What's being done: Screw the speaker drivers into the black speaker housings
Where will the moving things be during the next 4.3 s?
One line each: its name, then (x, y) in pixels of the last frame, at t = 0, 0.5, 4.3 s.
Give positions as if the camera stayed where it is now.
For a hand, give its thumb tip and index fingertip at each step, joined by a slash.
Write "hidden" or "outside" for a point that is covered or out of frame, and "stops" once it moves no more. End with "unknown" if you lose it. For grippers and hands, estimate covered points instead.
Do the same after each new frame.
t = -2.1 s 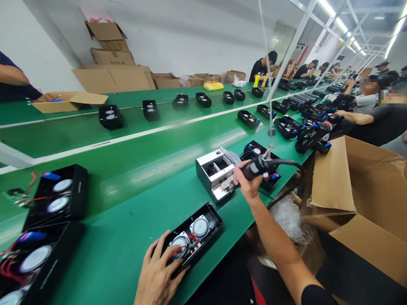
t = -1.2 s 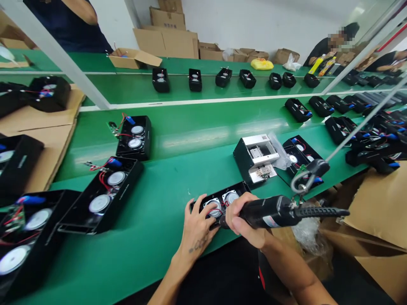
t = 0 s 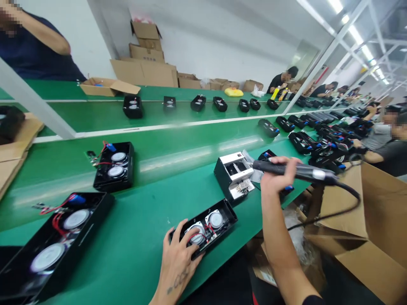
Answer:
black corded electric screwdriver: (289, 171) (265, 186) (263, 179)
left hand: (197, 247)/(198, 249) (196, 244)/(196, 249) (210, 244)/(209, 234)
right hand: (287, 156)/(289, 162) (250, 186)/(256, 183) (247, 182)/(251, 177)

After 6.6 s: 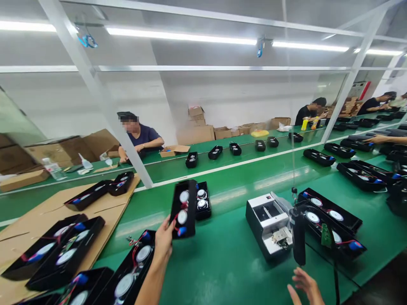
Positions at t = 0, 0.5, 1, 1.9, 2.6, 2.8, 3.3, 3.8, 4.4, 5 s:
black speaker housing with two drivers: (183, 208) (183, 195) (198, 205) stops
black speaker housing with two drivers: (202, 200) (202, 200) (206, 205) (233, 299) (235, 296) (236, 297) (237, 302) (230, 284) (233, 283) (232, 287)
left hand: (173, 213)/(173, 213) (181, 191)/(175, 189) (200, 201)/(194, 197) outside outside outside outside outside outside outside

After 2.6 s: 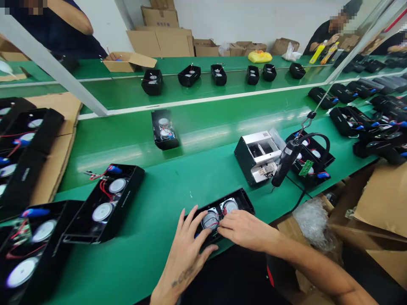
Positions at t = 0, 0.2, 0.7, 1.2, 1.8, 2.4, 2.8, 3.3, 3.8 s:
black corded electric screwdriver: (284, 165) (284, 165) (284, 165) (284, 165) (284, 165) (284, 165) (286, 162) (314, 175) hidden
black speaker housing with two drivers: (220, 215) (221, 214) (221, 216) (217, 205) (217, 205) (215, 209) (218, 216) (217, 214) (219, 207)
left hand: (212, 240)/(211, 231) (209, 238)/(214, 230) (211, 240)/(217, 230) (213, 220)/(202, 221) (212, 224)/(200, 222) (211, 229)/(208, 226) (211, 235)/(210, 233) (212, 230)/(211, 230) (213, 222)/(213, 224)
right hand: (223, 233)/(221, 232) (226, 233)/(221, 235) (230, 237)/(225, 241) (214, 220)/(204, 209) (210, 224)/(203, 213) (218, 221)/(210, 213) (280, 159)/(286, 156) (295, 168)/(299, 165) unknown

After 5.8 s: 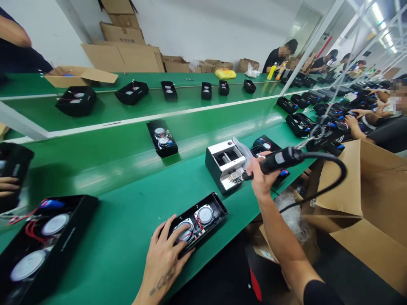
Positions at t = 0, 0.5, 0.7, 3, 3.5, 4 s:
black corded electric screwdriver: (273, 162) (253, 184) (230, 223) (241, 174) stops
black speaker housing with two drivers: (194, 224) (192, 225) (188, 226) (124, 156) (103, 139) (106, 143)
left hand: (189, 241)/(187, 246) (192, 241)/(190, 243) (196, 241)/(194, 239) (147, 171)/(143, 169) (137, 159)/(126, 154) (46, 285)/(48, 265)
right hand: (252, 159)/(260, 160) (233, 185)/(240, 180) (204, 231)/(212, 215) unknown

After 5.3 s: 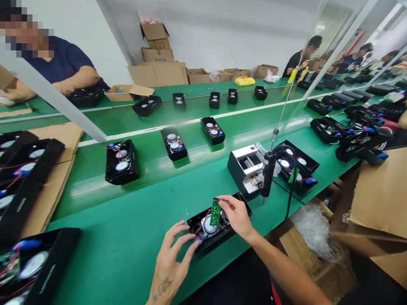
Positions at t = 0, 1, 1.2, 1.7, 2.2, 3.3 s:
black speaker housing with two drivers: (216, 224) (221, 220) stops
left hand: (192, 241)/(193, 238) (212, 242)/(219, 233) (213, 241)/(218, 234) (214, 240)/(218, 234) (215, 236)/(217, 230) (215, 239)/(214, 237)
right hand: (220, 203)/(214, 202) (229, 239)/(225, 239) (230, 237)/(223, 237) (228, 237)/(221, 234) (225, 230)/(219, 229) (267, 183)/(271, 175)

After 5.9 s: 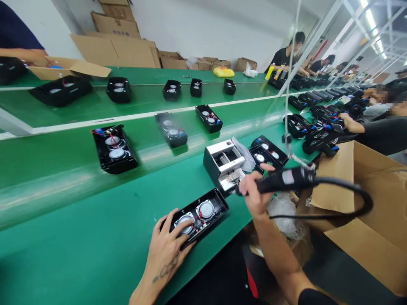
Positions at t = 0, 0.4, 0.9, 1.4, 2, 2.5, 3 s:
black corded electric screwdriver: (277, 181) (251, 158) hidden hidden (231, 209) (238, 208) (233, 202)
left hand: (191, 236)/(190, 239) (190, 237)/(189, 239) (194, 239)/(195, 236) (196, 241)/(198, 232) (193, 241)/(196, 239) stops
right hand: (243, 179)/(250, 171) (233, 166)/(241, 162) unknown

